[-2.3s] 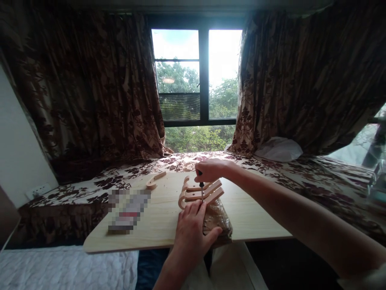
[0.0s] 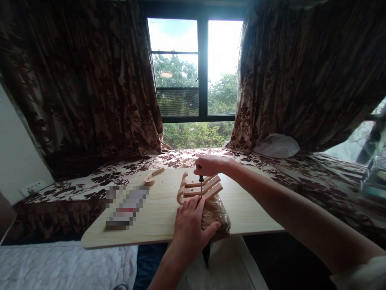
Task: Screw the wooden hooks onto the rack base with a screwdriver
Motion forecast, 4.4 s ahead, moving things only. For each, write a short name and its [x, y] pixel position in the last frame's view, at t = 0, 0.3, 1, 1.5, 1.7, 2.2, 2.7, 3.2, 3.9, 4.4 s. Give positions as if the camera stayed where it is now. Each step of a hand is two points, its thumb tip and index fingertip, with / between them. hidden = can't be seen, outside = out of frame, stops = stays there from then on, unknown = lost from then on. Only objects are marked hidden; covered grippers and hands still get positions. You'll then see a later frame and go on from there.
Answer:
black-handled screwdriver: [201, 178] [198, 181] [199, 180] [201, 178] [199, 180] [199, 181] [198, 181] [198, 181] [198, 180] [196, 167]
wooden rack with hooks: [199, 189] [198, 190] [198, 190] [199, 190] [198, 190] [199, 190] [199, 190] [199, 190] [199, 190] [195, 173]
brown plastic-wrapped package: [214, 213] [214, 213] [214, 213] [214, 213] [214, 213] [214, 213] [214, 213] [214, 213] [214, 213] [206, 189]
left hand: [215, 223]/[205, 198] [215, 223]/[204, 198] [215, 223]/[205, 199] [214, 223]/[205, 199] [215, 223]/[205, 198] [215, 223]/[205, 198] [215, 223]/[205, 199] [215, 223]/[205, 199] [214, 222]/[205, 197] [209, 195]/[202, 178]
right hand: [197, 176]/[198, 173] [194, 179]/[194, 175] [194, 177]/[196, 172] [197, 176]/[198, 172] [195, 178]/[196, 174] [194, 178]/[195, 174] [193, 179]/[194, 175] [193, 179]/[194, 175] [193, 177]/[194, 172] [191, 163]/[192, 159]

